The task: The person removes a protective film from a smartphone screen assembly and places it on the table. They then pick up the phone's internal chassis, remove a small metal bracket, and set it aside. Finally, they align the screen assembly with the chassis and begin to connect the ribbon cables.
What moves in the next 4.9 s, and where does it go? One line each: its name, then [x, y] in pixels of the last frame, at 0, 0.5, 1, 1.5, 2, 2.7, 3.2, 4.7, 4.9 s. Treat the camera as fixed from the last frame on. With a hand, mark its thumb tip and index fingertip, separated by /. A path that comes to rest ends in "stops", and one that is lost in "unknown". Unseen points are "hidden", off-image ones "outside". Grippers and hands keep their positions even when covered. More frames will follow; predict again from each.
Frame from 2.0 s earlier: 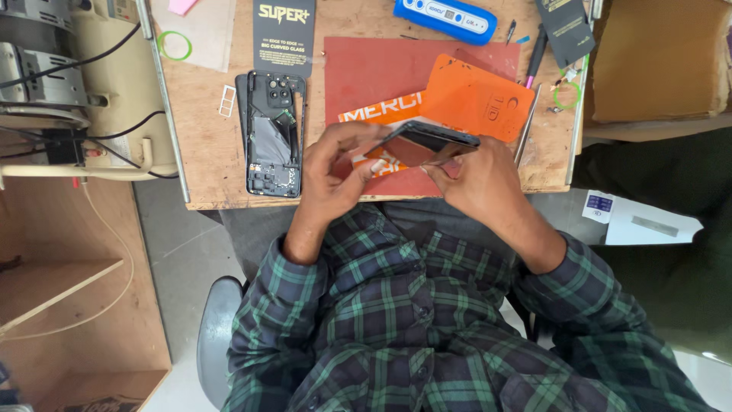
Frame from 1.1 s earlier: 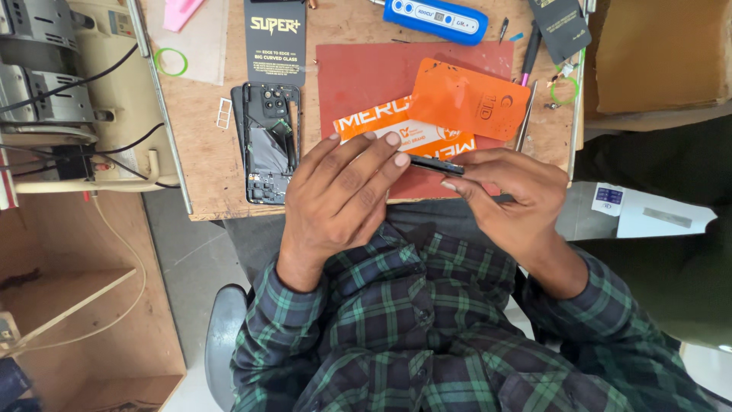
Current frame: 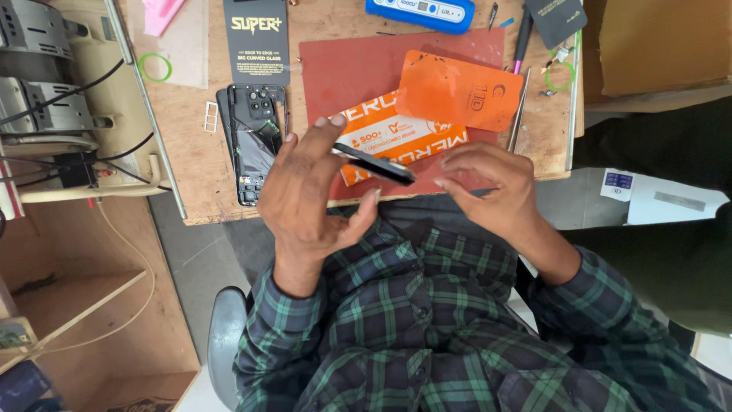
black display panel with orange flex cable: [371, 165] [358, 140] [346, 130] [349, 153] [377, 226] [361, 218] [354, 209] [330, 205] [329, 207]
phone chassis with battery: [375, 160] [364, 135] [351, 123] [360, 131] [382, 188] [385, 173] [442, 121] [548, 121] [524, 93]
clear plastic film: hidden [416, 162] [408, 158] [388, 162] [538, 56] [519, 43] stops
left hand: [377, 175]/[337, 146] [395, 136]/[330, 128] [373, 130]/[316, 122] [373, 146]/[319, 122] [417, 223]/[367, 198] [395, 234]/[328, 202] [378, 246]/[299, 190] [300, 219]/[264, 192] [298, 223]/[261, 192]
right hand: [442, 178]/[449, 166] [424, 167]/[420, 156] [417, 170]/[417, 157] [436, 166]/[432, 158] [514, 65]/[561, 7] [412, 188]/[404, 169] [436, 162]/[439, 153] [530, 154]/[527, 138] [507, 138]/[504, 118]

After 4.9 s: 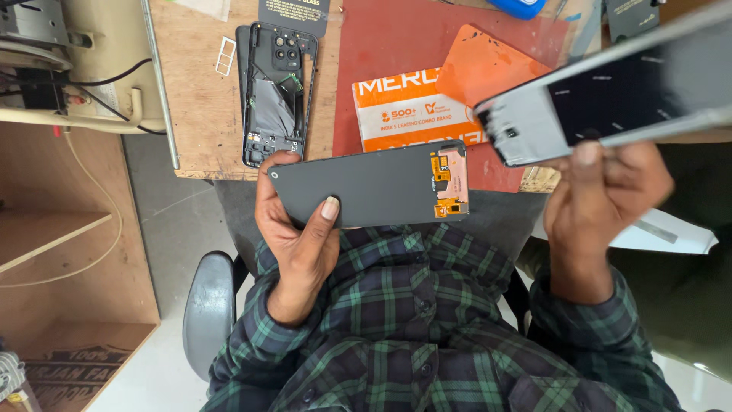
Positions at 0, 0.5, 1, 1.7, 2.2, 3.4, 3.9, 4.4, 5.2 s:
black display panel with orange flex cable: [369, 188] [371, 202] [367, 200] [363, 203] [363, 203] [386, 187] [389, 182] [389, 191] [394, 199]
phone chassis with battery: [612, 97] [439, 82] [437, 88] stops
left hand: [333, 200]/[293, 157] [332, 211]/[290, 166] [328, 210]/[286, 165] [327, 215]/[278, 176] [326, 215]/[280, 178] [360, 205]/[357, 179] [360, 204]/[362, 188] [368, 218]/[363, 183] [402, 221]/[386, 168]
right hand: [587, 145]/[583, 122] [476, 99]/[463, 67] [480, 188]/[478, 181] [469, 225]/[470, 212] [470, 230]/[469, 213] [430, 226]/[435, 211] [423, 221]/[434, 214] [420, 228]/[427, 219] [470, 211]/[462, 189]

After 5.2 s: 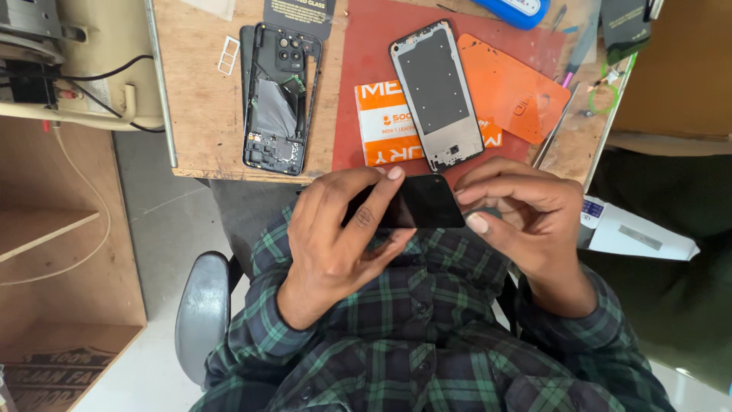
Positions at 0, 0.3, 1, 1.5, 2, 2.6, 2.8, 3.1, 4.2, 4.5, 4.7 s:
black display panel with orange flex cable: [400, 203] [406, 203] [395, 204] [391, 205] [404, 217] [409, 217] [379, 210] [309, 254] [198, 203] stops
left hand: [407, 225]/[396, 172] [409, 225]/[404, 178] [394, 220]/[384, 178] [395, 223]/[382, 178] [400, 230]/[394, 189] [401, 230]/[399, 192] [379, 231]/[364, 182] [320, 295]/[296, 216] [209, 224]/[193, 181] stops
right hand: [473, 215]/[465, 194] [464, 205]/[464, 195] [448, 198]/[447, 193] [461, 200]/[455, 191] [455, 219]/[443, 216] [454, 217]/[444, 213] [448, 191]/[445, 189] [359, 113]/[361, 107] [271, 76]/[282, 75] [266, 70]/[276, 73] [276, 74]/[262, 57]

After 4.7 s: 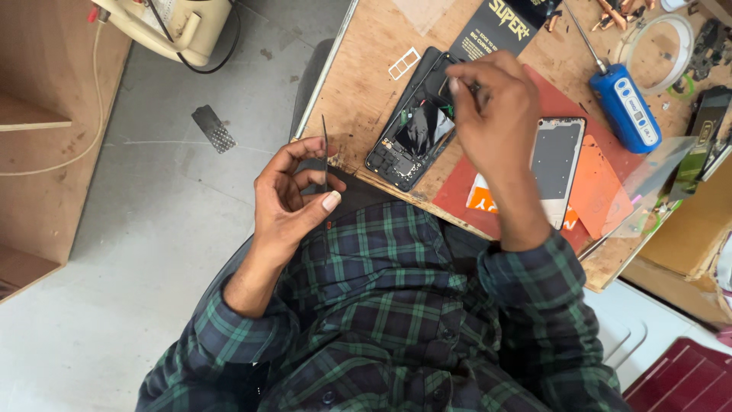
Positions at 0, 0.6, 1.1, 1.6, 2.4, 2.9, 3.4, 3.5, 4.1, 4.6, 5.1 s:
black display panel with orange flex cable: [326, 166] [338, 177] [339, 179] [339, 176] [322, 170] [309, 178] [312, 180] [311, 179] [315, 174] [316, 180] [359, 212]
black phone back housing: [415, 121] [415, 121] [415, 121] [406, 130] [481, 49] [386, 130] [390, 130] [388, 129] [389, 128] [389, 132] [388, 113]
small green circuit board: [444, 113] [444, 113] hidden hidden [522, 77] [405, 165] [410, 156] [407, 155] [408, 157] [408, 158] hidden
left hand: [336, 195]/[324, 142] [345, 201]/[340, 153] [344, 203]/[337, 152] [343, 203]/[336, 152] [331, 199]/[322, 146] [314, 183]/[301, 132] [309, 182]/[303, 132] [309, 183]/[302, 130] [313, 183]/[304, 128] [315, 186]/[306, 129] [313, 190]/[387, 137]
right hand: [452, 89]/[451, 69] [465, 96]/[413, 64] [458, 113]/[393, 99] [435, 132]/[377, 122] [511, 98]/[522, 4] [397, 178]/[417, 101] [395, 176]/[426, 103] [401, 181]/[430, 106] [395, 176]/[431, 104] [397, 182]/[431, 117] [504, 226]/[509, 218]

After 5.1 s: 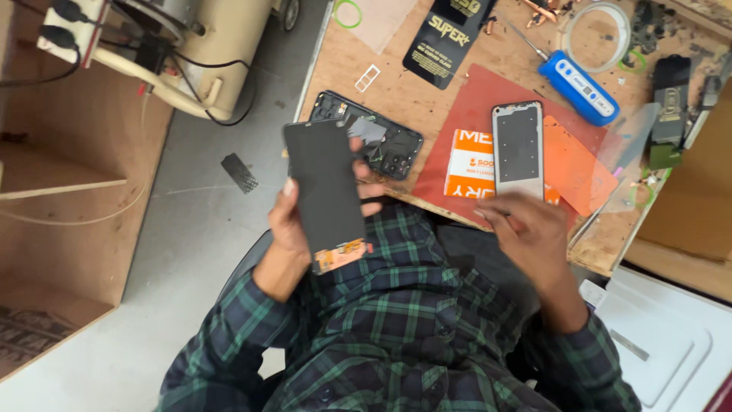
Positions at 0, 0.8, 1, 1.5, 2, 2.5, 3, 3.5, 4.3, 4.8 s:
black display panel with orange flex cable: [326, 195] [414, 194] [409, 193] [405, 193] [389, 165] [416, 169] [492, 144] [485, 136] stops
phone chassis with battery: [519, 153] [519, 153] [519, 153] [519, 153] [534, 153] [570, 168] [562, 183] [552, 178] stops
small green circuit board: hidden hidden hidden hidden hidden hidden hidden hidden [385, 146] [420, 150]
left hand: [288, 182]/[355, 141] [373, 191]/[456, 154] [372, 187]/[451, 155] [377, 183]/[448, 170] [366, 162]/[420, 134] [431, 171]/[417, 138] [497, 148]/[488, 91] [423, 181]/[444, 121] [361, 162]/[375, 104] [362, 165]/[373, 99]
right hand: [482, 210]/[484, 202] [464, 248]/[445, 229] [435, 264]/[423, 238] [441, 251]/[427, 237] [511, 195]/[551, 156] [578, 195]/[588, 171] [561, 211]/[577, 202] [549, 197]/[566, 180] [378, 146]/[392, 145] [434, 163]/[440, 166]

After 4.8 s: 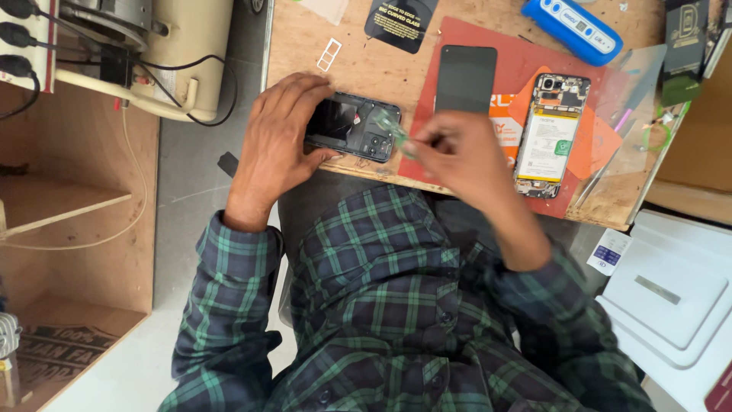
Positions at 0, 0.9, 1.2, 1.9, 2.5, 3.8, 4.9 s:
phone chassis with battery: [552, 135] [552, 135] [552, 135] [554, 137] [552, 153] [476, 256] [473, 255]
small green circuit board: [395, 133] [509, 193] [506, 214] [508, 246] [525, 256] [531, 222] [516, 231]
left hand: [335, 160]/[328, 89] [464, 205]/[473, 159] [499, 219]/[511, 188] [546, 154]/[591, 153] [592, 177]/[612, 175] [492, 253]/[520, 231] [498, 245]/[491, 226]
right hand: [412, 144]/[419, 147] [530, 205]/[536, 191] [519, 229]/[526, 210] [509, 255]/[517, 245] [530, 263]/[532, 251] [539, 230]/[550, 219] [530, 237]/[535, 224]

